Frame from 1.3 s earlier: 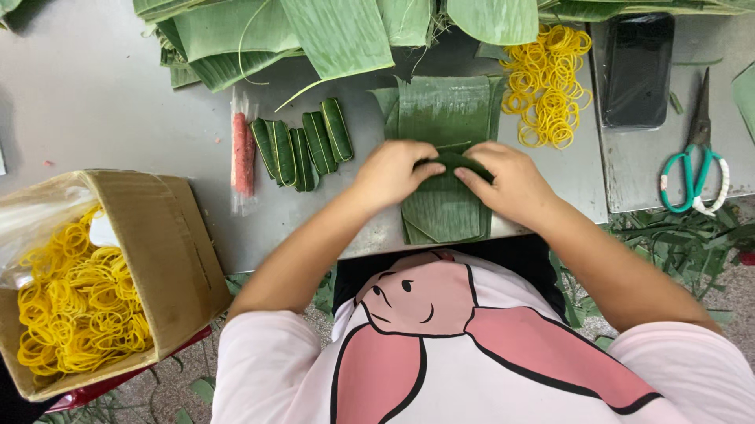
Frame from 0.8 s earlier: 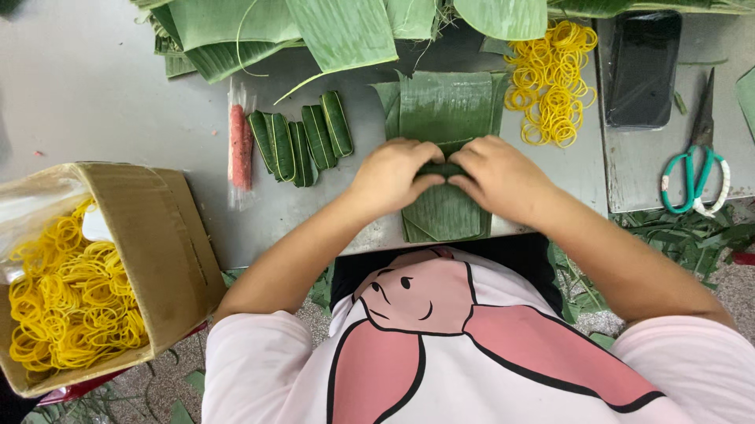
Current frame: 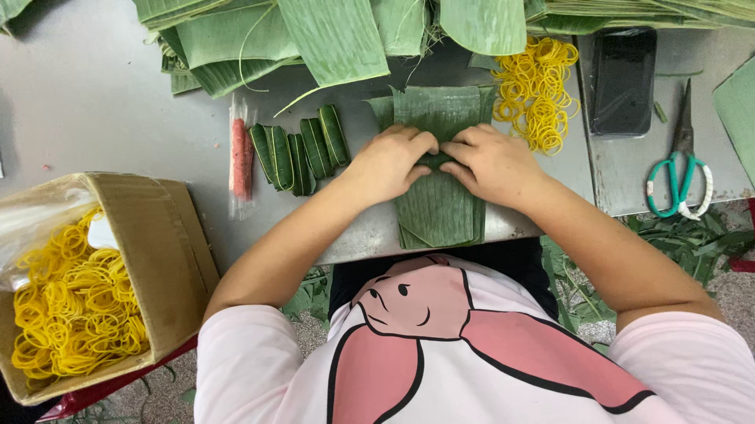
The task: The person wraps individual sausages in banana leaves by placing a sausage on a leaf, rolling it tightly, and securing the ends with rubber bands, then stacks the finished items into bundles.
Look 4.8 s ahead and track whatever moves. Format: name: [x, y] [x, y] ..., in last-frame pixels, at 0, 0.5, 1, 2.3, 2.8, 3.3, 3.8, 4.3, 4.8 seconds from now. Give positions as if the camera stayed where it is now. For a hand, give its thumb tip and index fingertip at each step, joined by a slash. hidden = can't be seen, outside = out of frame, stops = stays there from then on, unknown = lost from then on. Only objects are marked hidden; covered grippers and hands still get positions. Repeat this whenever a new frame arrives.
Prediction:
banana leaf sausage roll: [438, 158] [435, 136] [431, 104] [445, 174] [445, 199] [451, 193] [467, 201] [448, 192] [450, 179]
left hand: [427, 171]/[430, 148] [426, 150]/[426, 126] [419, 119]/[422, 81] [444, 219]/[438, 133] [425, 202]/[460, 176] [442, 234]/[443, 148] [457, 240]/[465, 158] [448, 233]/[439, 148] [447, 231]/[449, 135]
right hand: [445, 169]/[447, 150] [446, 147]/[446, 125] [436, 119]/[436, 89] [448, 222]/[443, 160] [442, 204]/[437, 187] [469, 161]/[458, 145] [475, 159]/[459, 162] [523, 116]/[526, 113] [496, 156]/[497, 151]

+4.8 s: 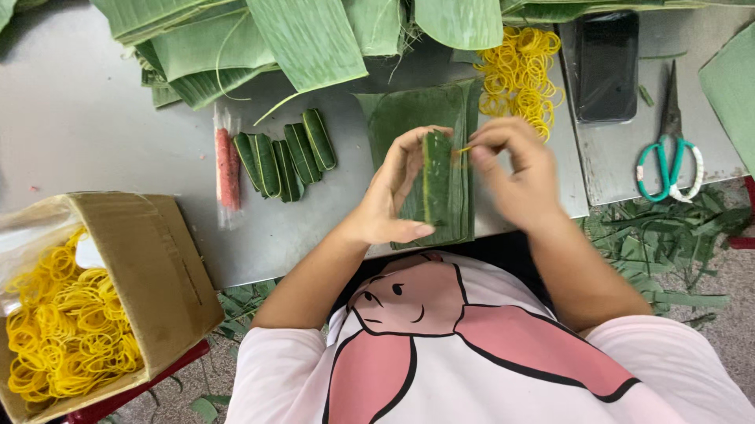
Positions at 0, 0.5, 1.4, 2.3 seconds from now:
banana leaf sausage roll: [436, 180] [422, 179] [385, 210] [351, 205]
yellow rubber band: [464, 150] [436, 174] [439, 153] hidden
left hand: [435, 233]/[434, 135] [430, 217]/[407, 130] [436, 207]/[372, 163] [361, 242]/[337, 161]
right hand: [482, 154]/[483, 149] [471, 211]/[457, 207] [429, 173]/[420, 125] [381, 152]/[374, 166]

